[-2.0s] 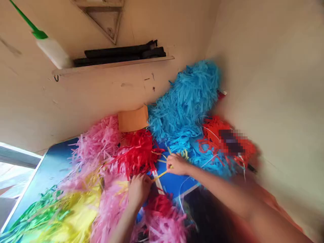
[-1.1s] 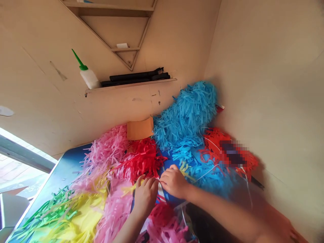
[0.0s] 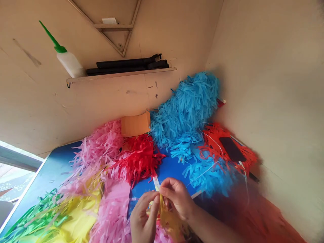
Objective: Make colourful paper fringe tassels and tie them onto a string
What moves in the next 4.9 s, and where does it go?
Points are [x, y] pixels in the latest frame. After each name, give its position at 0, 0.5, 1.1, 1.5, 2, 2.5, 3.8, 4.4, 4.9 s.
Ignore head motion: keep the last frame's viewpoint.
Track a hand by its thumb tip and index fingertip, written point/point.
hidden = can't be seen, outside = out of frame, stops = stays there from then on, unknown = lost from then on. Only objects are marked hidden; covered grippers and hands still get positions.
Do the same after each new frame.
yellow paper fringe tassel: [166, 215] [156, 215] [158, 216] [161, 220] [166, 217] [162, 221] hidden hidden [176, 224]
white string: [200, 178] [200, 178] [200, 178] [200, 178] [200, 178] [200, 178] [200, 175] [178, 170] [184, 189]
left hand: [158, 199]/[160, 196] [146, 191]/[149, 199] [157, 196]/[157, 196] [160, 200]/[162, 202] [163, 204]/[162, 197] [162, 200]/[159, 203] unknown
right hand: [158, 192]/[160, 194] [161, 147]/[162, 146] [157, 192]/[159, 186] [163, 196]/[163, 197] [163, 196]/[167, 196] [164, 200]/[163, 198] [204, 131]/[205, 130] [179, 185]/[177, 188] [197, 163]/[195, 169]

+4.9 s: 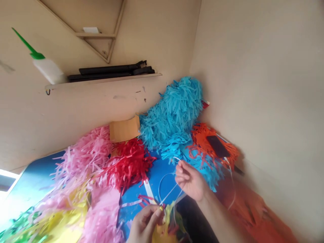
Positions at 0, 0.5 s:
yellow paper fringe tassel: [164, 225] [146, 234]
white string: [171, 189] [163, 184]
left hand: [159, 209]/[161, 214] [146, 207]/[145, 209]
right hand: [182, 163]/[182, 169] [154, 209]/[155, 219]

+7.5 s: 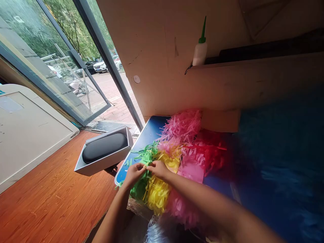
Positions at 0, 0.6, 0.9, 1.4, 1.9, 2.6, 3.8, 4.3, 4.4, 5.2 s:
green paper fringe tassel: [145, 164] [144, 165] [144, 165] [143, 164] [143, 164] [142, 165] [115, 155] [71, 110] [95, 127] [229, 178]
left hand: [146, 166]/[146, 169] [149, 172]/[148, 172] [146, 170]/[145, 171] [146, 171]/[142, 173] [147, 172]/[141, 174] [147, 174]/[140, 175] [104, 146]/[102, 149] [81, 119]/[74, 120] [112, 132]/[108, 132] [231, 193]/[238, 195]
right hand: [148, 168]/[147, 170] [149, 166]/[149, 166] [149, 166]/[150, 167] [149, 166]/[150, 168] [149, 169]/[150, 170] [147, 165]/[149, 168] [147, 165]/[150, 169] [147, 159]/[148, 162] [150, 158]/[151, 158] [268, 206]/[254, 198]

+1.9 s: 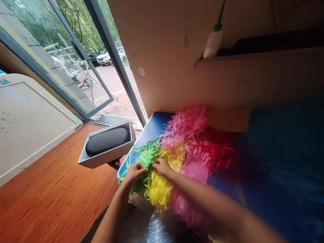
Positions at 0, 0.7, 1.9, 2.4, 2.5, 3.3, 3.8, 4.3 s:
green paper fringe tassel: [146, 160] [145, 161] [117, 150] [73, 101] [98, 121] [236, 179] [231, 187] [237, 194]
left hand: [149, 168]/[144, 170] [150, 170]/[143, 171] [107, 141]/[104, 143] [83, 111]/[76, 112] [115, 126]/[111, 126] [236, 195]/[244, 197] [239, 206]/[249, 213] [236, 206]/[237, 208]
right hand: [152, 165]/[153, 166] [150, 161]/[151, 164] [150, 161]/[152, 165] [150, 155]/[151, 158] [154, 154]/[155, 155] [279, 212]/[264, 203] [251, 200]/[242, 186] [258, 214]/[254, 210]

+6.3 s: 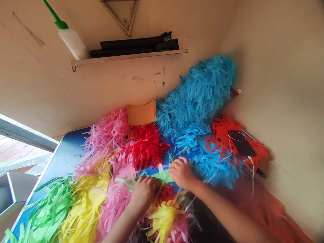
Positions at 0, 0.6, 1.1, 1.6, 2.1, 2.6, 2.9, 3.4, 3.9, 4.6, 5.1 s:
left hand: [157, 185]/[157, 188] [156, 181]/[156, 183] [154, 185]/[155, 185] [152, 176]/[150, 183] [152, 176]/[150, 175] [160, 178]/[157, 180] [156, 177]/[155, 180] [157, 176]/[158, 179] [151, 180]/[152, 181] [152, 176]/[150, 181] [154, 179]/[156, 176]
right hand: [170, 175]/[169, 175] [169, 172]/[170, 173] [171, 175]/[170, 176] [170, 171]/[173, 172] [170, 169]/[170, 166] [166, 170]/[167, 173] [166, 169]/[166, 171] [163, 173]/[162, 172] [171, 169]/[172, 169] [172, 167]/[174, 168] [172, 166]/[173, 166]

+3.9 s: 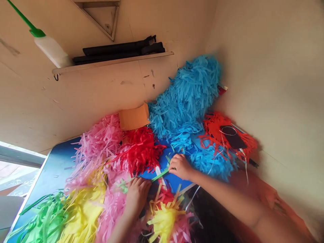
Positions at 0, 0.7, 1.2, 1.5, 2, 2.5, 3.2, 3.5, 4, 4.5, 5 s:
green paper fringe tassel: [159, 175] [160, 176] [161, 175] [159, 176] [158, 174] [160, 175] [160, 176] [161, 175] [158, 172] [163, 184] [164, 198]
left hand: [149, 184]/[150, 185] [149, 180]/[148, 185] [151, 183]/[154, 180] [154, 184]/[156, 185] [156, 179]/[157, 180] [151, 182]/[152, 184] [150, 180]/[152, 179] [155, 182]/[159, 180] [155, 175]/[158, 179] [157, 183]/[162, 180] [157, 182]/[159, 181]
right hand: [169, 170]/[169, 171] [169, 168]/[171, 169] [168, 167]/[170, 168] [163, 173]/[166, 175] [160, 171]/[163, 174] [167, 172]/[170, 172] [169, 169]/[170, 171] [166, 171]/[166, 170] [159, 173]/[162, 174] [161, 183]/[163, 182] [158, 177]/[158, 174]

